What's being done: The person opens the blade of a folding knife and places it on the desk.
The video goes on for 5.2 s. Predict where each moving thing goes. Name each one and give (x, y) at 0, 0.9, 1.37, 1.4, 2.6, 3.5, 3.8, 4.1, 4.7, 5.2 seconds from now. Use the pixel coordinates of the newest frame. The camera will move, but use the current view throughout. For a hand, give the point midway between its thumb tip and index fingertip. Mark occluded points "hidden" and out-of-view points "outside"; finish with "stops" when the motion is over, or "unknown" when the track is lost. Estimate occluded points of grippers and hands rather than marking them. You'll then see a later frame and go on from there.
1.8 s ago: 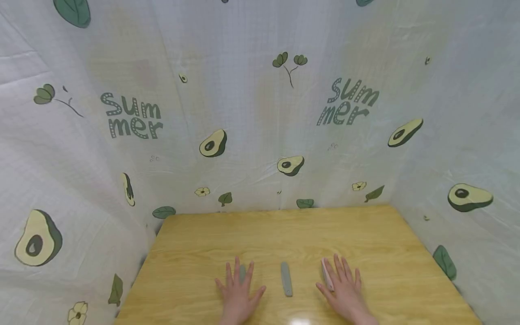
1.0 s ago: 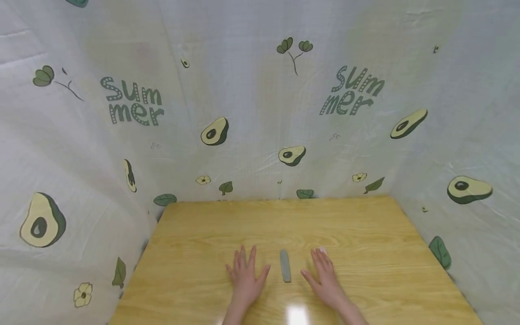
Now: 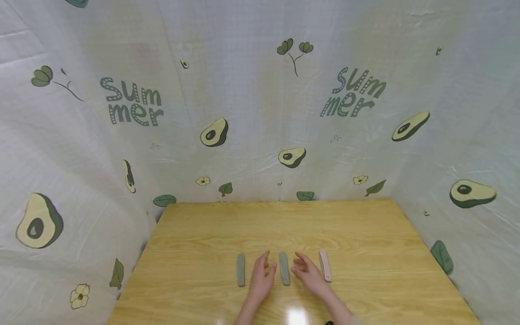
left hand: (273, 260) (281, 267) (282, 267) stops

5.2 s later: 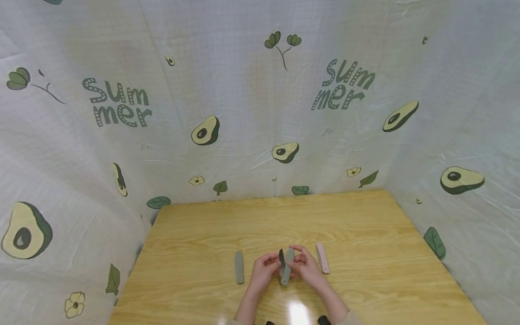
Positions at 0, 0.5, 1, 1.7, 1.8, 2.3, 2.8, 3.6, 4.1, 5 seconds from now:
gray-green folding knife: (286, 269) (286, 271) (286, 271) (286, 271) (286, 271) (286, 271) (286, 268) (285, 264) (285, 261) (284, 256)
left hand: (283, 264) (280, 262) (278, 261) (277, 261) (277, 261) (275, 261) (273, 259) (271, 258) stops
right hand: (291, 258) (293, 257) (294, 256) (296, 256) (296, 256) (298, 255) (302, 254) (305, 253) stops

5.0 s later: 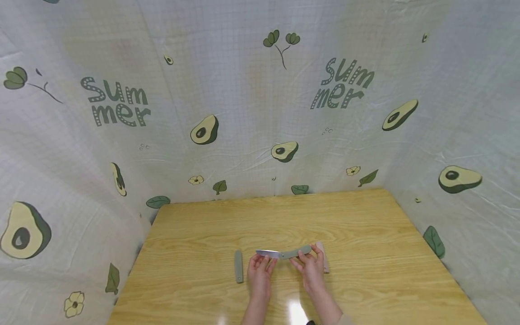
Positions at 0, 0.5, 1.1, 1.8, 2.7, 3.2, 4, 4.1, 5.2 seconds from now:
gray-green folding knife: (284, 255) (284, 255) (284, 252) (280, 250) stops
left hand: (267, 258) (268, 259) (266, 259) (257, 258) (257, 256) (259, 256) (258, 255) (257, 255) (218, 264)
right hand: (308, 252) (308, 254) (309, 251) (307, 250) (302, 247) (301, 249) (302, 249) (302, 249) (252, 263)

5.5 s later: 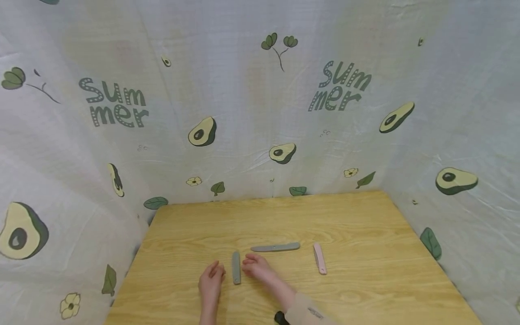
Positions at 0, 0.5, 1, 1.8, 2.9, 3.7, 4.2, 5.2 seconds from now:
gray-green folding knife: (236, 267) (236, 268) (236, 269) (251, 265) (272, 263) stops
left hand: (218, 268) (226, 270) (231, 271) (248, 262) (269, 255) stops
right hand: (244, 265) (243, 265) (243, 266) (251, 257) (273, 252) (274, 252) stops

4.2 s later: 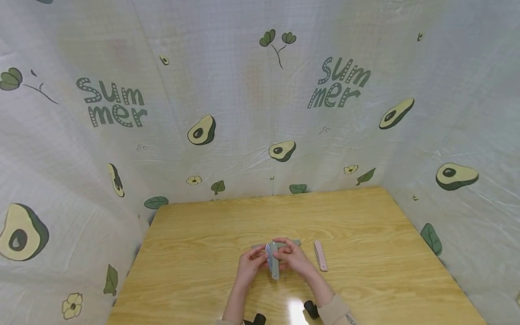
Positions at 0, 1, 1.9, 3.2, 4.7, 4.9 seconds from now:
left hand: (269, 253) (266, 253) (261, 253) (255, 250) stops
right hand: (275, 250) (277, 248) (281, 245) (287, 243) (293, 242) (295, 242)

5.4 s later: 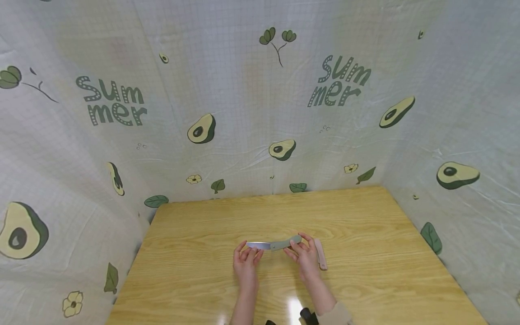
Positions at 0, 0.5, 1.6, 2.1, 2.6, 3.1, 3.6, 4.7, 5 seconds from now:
gray-green folding knife: (274, 246) (275, 245) (270, 247) (269, 249) (274, 257) (276, 263) stops
left hand: (251, 248) (252, 248) (246, 253) (246, 255) (249, 262) (252, 270) (253, 273) (273, 263) (293, 253)
right hand: (298, 241) (300, 241) (299, 243) (298, 249) (303, 259) (303, 266) (303, 269) (315, 259) (328, 249)

